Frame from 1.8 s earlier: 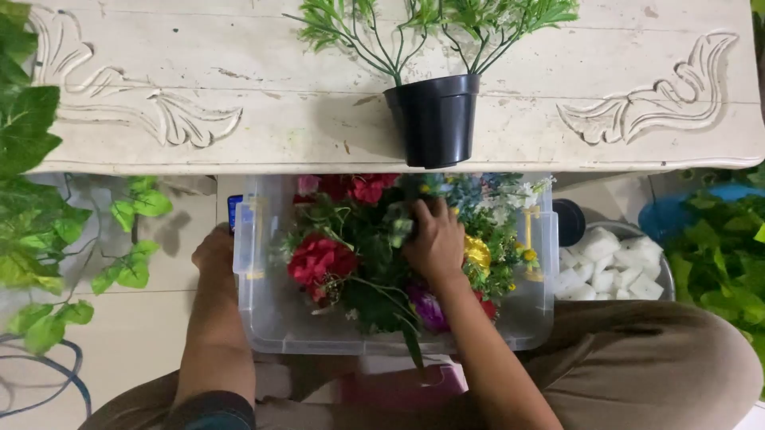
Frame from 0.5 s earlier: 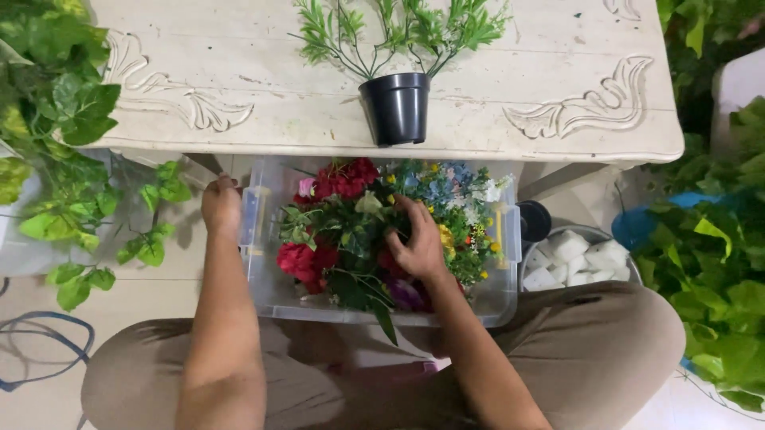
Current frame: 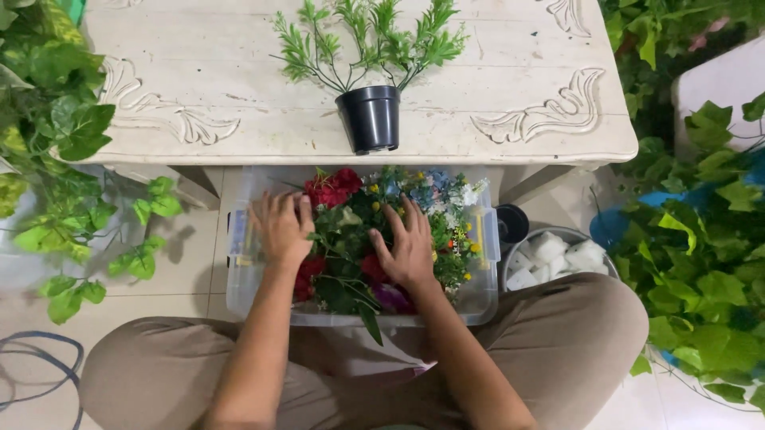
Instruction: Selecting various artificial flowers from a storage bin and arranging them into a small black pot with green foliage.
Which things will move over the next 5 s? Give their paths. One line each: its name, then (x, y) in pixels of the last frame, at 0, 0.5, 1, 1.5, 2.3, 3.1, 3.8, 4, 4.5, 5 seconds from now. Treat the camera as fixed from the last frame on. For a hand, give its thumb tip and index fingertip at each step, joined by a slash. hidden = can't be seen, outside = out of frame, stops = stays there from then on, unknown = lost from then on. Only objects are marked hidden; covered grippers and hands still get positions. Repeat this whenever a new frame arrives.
green sprig with yellow buds: (388, 191) (388, 191) (388, 191) (388, 191) (388, 191) (388, 191) (388, 191) (369, 208) (350, 211) (351, 211)
left hand: (308, 198)/(300, 198) (373, 244)/(352, 210) (381, 234)/(355, 213) (379, 234)/(351, 224) (378, 239)/(368, 222) (368, 240)/(365, 226) (383, 238)/(379, 223) (373, 235)/(362, 219) (372, 239)/(373, 232) (365, 251)/(359, 226)
right hand: (372, 228)/(384, 205) (381, 237)/(393, 212) (389, 246)/(396, 224) (388, 244)/(394, 222) (387, 245)/(391, 218) (374, 241)/(385, 219) (389, 247)/(398, 233) (388, 239)/(408, 221) (387, 237)/(381, 224) (381, 237)/(374, 220)

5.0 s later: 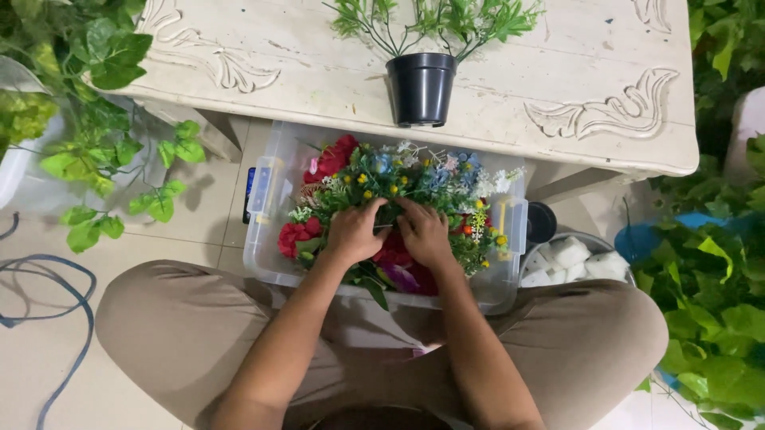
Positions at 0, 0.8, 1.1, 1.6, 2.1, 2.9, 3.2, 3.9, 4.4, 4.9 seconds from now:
purple and white artificial flower: (400, 277) (400, 277) (400, 277) (400, 277) (391, 250) (454, 162) (464, 159) (471, 157) (474, 164) (436, 176)
large red hydrangea head: (397, 251) (397, 251) (397, 251) (397, 251) (397, 251) (426, 210) (428, 217) (429, 196) (436, 204) (408, 206)
green sprig with yellow buds: (380, 186) (362, 172) (341, 169) stops
gold artificial flower: hidden (417, 204) (408, 203) (401, 190) stops
left hand: (385, 230)/(381, 203) (370, 194)/(372, 165) (324, 196)/(326, 161) (381, 248)/(391, 233) (386, 211)/(397, 201) (407, 197)/(409, 204) (401, 213)/(406, 207) (403, 209)/(406, 187) (413, 210)/(415, 190) (417, 207)/(418, 198)
right hand: (403, 217)/(397, 199) (423, 228)/(426, 195) (421, 227)/(417, 210) (410, 225)/(409, 217) (407, 253)/(400, 241) (471, 172)/(464, 171) (481, 172)/(483, 171) (452, 181)/(457, 178) (466, 184)/(479, 184) (427, 189)/(471, 161)

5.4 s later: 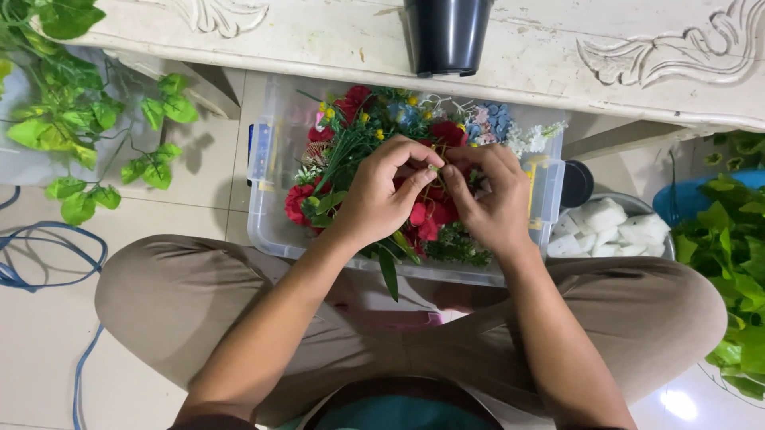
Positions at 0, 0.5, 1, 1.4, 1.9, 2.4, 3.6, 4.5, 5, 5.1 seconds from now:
purple and white artificial flower: (466, 167) (455, 190) (442, 221) (442, 221) (442, 221) (442, 221) (442, 221) (453, 238) (458, 247) (458, 247)
large red hydrangea head: (440, 177) (420, 168) (415, 169) (423, 170) (427, 172) (365, 126) (390, 145) (399, 156) (427, 165) (428, 165)
left hand: (433, 168)/(440, 163) (396, 140)/(404, 134) (378, 146)/(386, 142) (390, 145)/(394, 145) (403, 145)/(412, 139) (327, 112)/(337, 112) (358, 121)/(368, 129) (373, 120)/(384, 112) (402, 140)/(414, 130) (400, 138)/(412, 131)
right hand: (449, 165)/(449, 152) (440, 184)/(452, 172) (438, 191)/(440, 194) (437, 190)/(443, 188) (436, 192)/(441, 190) (466, 191)/(450, 177) (414, 215)/(414, 211) (442, 183)/(437, 183) (449, 177)/(452, 183) (449, 176)/(451, 183)

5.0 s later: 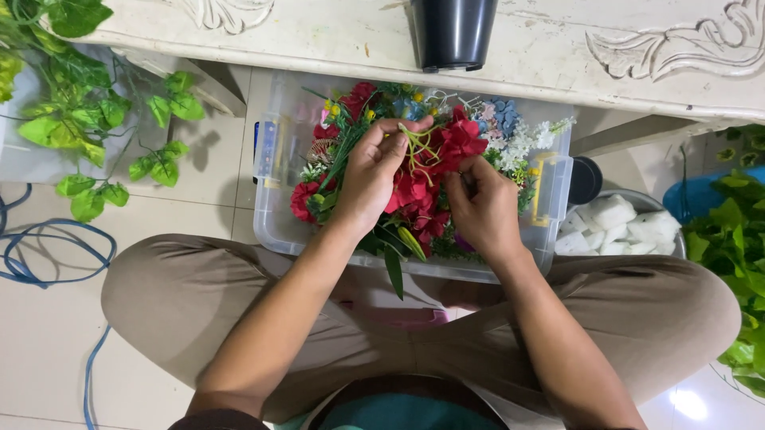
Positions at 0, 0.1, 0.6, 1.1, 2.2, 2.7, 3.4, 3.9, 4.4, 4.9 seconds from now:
purple and white artificial flower: (464, 244) (463, 244) (463, 244) (466, 245) (471, 256) (479, 256) (474, 254) (449, 254) (459, 254) (448, 249)
large red hydrangea head: (433, 161) (434, 161) (439, 162) (446, 169) (442, 179) (445, 185) (448, 191) (432, 186) (437, 183) (446, 185)
left hand: (407, 136)/(420, 126) (405, 134)/(418, 128) (406, 137)/(420, 131) (416, 145)/(433, 140) (409, 133)/(426, 141) (421, 141)/(435, 144) (428, 159)/(440, 159) (426, 145)/(428, 138) (424, 152)/(435, 147) (431, 160)/(441, 148)
right hand: (454, 174)/(457, 180) (455, 173)/(456, 181) (459, 173)/(454, 185) (461, 183)/(462, 208) (462, 184)/(465, 223) (464, 188)/(474, 208) (464, 186)/(484, 205) (429, 197)/(436, 190) (439, 183)/(443, 183) (451, 181)/(449, 177)

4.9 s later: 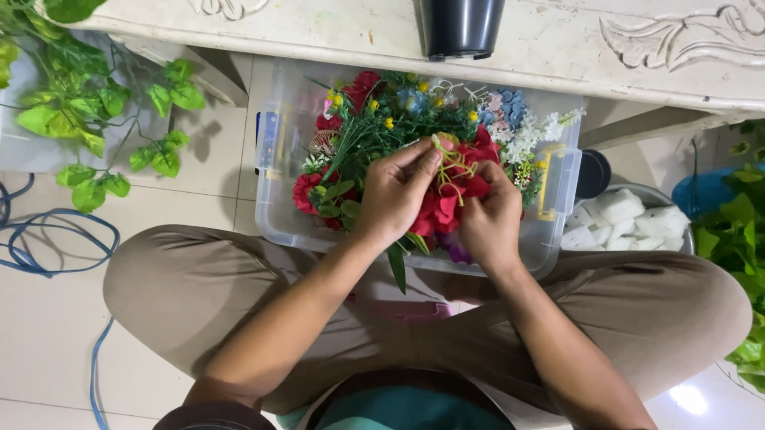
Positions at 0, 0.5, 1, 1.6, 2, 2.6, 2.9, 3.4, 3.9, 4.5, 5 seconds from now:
large red hydrangea head: (454, 182) (461, 181) (457, 187) (460, 166) (457, 167) (441, 162) (438, 164) (440, 172) (435, 165) (436, 161) (489, 168)
left hand: (440, 156)/(450, 144) (442, 159)/(453, 144) (441, 152)/(449, 139) (436, 156)/(435, 153) (455, 173)/(448, 167) (424, 140)/(432, 174) (417, 149)/(424, 176) (430, 154)/(442, 163) (448, 153)/(437, 174) (443, 150)/(425, 190) (437, 174)/(450, 146)
right hand: (459, 178)/(457, 174) (449, 190)/(445, 181) (472, 183)/(456, 187) (448, 203)/(465, 153) (480, 178)/(468, 155) (464, 168)/(458, 168) (495, 181)/(466, 178) (465, 178)/(477, 171) (452, 184)/(455, 161) (448, 189)/(462, 158) (502, 150)/(490, 147)

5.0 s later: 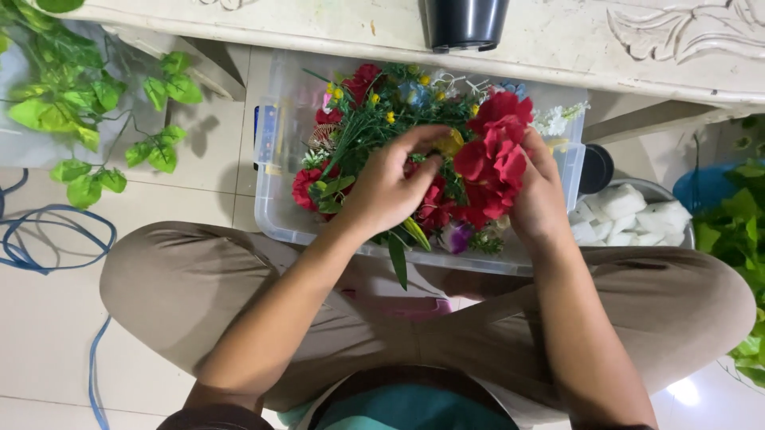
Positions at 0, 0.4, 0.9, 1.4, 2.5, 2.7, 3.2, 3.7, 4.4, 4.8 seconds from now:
purple and white artificial flower: (457, 238) (457, 238) (457, 238) (457, 238) (457, 238) (457, 238) (465, 185) (528, 136) (515, 147) (501, 113)
large red hydrangea head: (494, 158) (474, 137) (480, 149) (470, 158) (524, 146) stops
smaller red hydrangea head: (435, 205) (435, 205) (435, 205) (435, 205) (435, 205) (408, 201) (425, 170) (466, 170) (459, 174) (455, 177)
left hand: (440, 164)/(453, 134) (432, 146)/(439, 139) (437, 155)/(444, 150) (444, 175)/(451, 162) (405, 213)/(405, 193) (394, 209)/(386, 196) (411, 174)/(407, 171) (395, 181)/(395, 174) (438, 166)/(440, 163) (452, 164)/(454, 166)
right hand: (508, 139)/(496, 136) (464, 194)/(508, 84) (468, 172)/(476, 137) (460, 179)/(456, 147) (457, 189)/(455, 165) (458, 195)/(461, 169) (456, 207)/(461, 184) (516, 152)/(513, 132) (489, 160)/(488, 130) (480, 145)/(471, 171)

